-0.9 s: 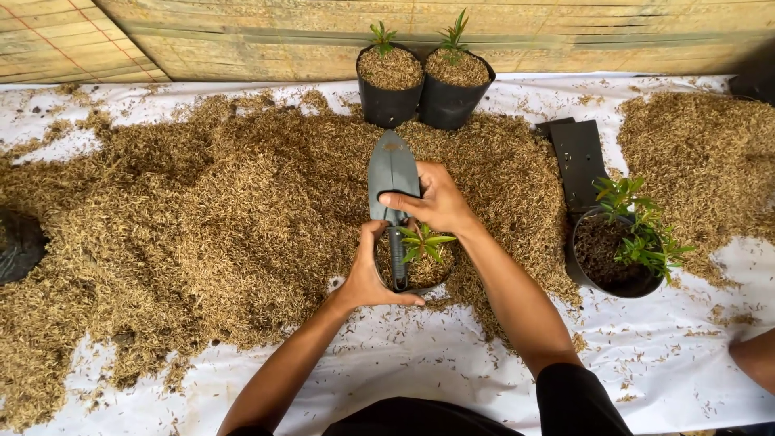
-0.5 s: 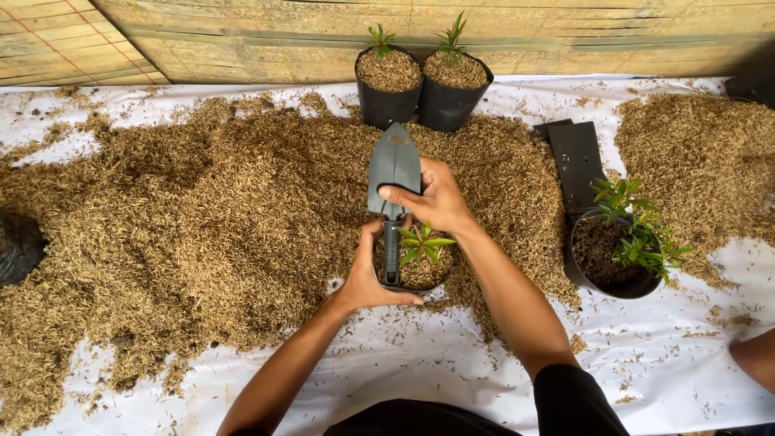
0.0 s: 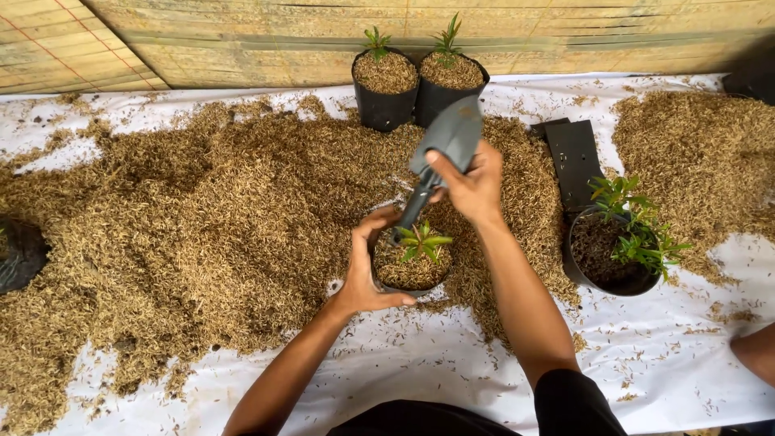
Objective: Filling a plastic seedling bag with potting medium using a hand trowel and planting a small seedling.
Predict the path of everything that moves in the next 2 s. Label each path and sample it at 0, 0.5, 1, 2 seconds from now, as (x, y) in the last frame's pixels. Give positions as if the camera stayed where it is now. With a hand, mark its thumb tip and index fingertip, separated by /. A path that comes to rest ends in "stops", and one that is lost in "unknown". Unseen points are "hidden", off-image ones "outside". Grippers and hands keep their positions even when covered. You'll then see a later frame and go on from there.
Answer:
gray hand trowel with black handle: (437, 163) (476, 171) (481, 184) (459, 250)
left hand: (419, 301)/(389, 223) (397, 261)/(418, 261) (417, 265)/(414, 258) (417, 308)/(382, 233)
right hand: (428, 156)/(434, 154) (462, 159)/(472, 166) (471, 174)/(478, 178) (453, 242)/(457, 228)

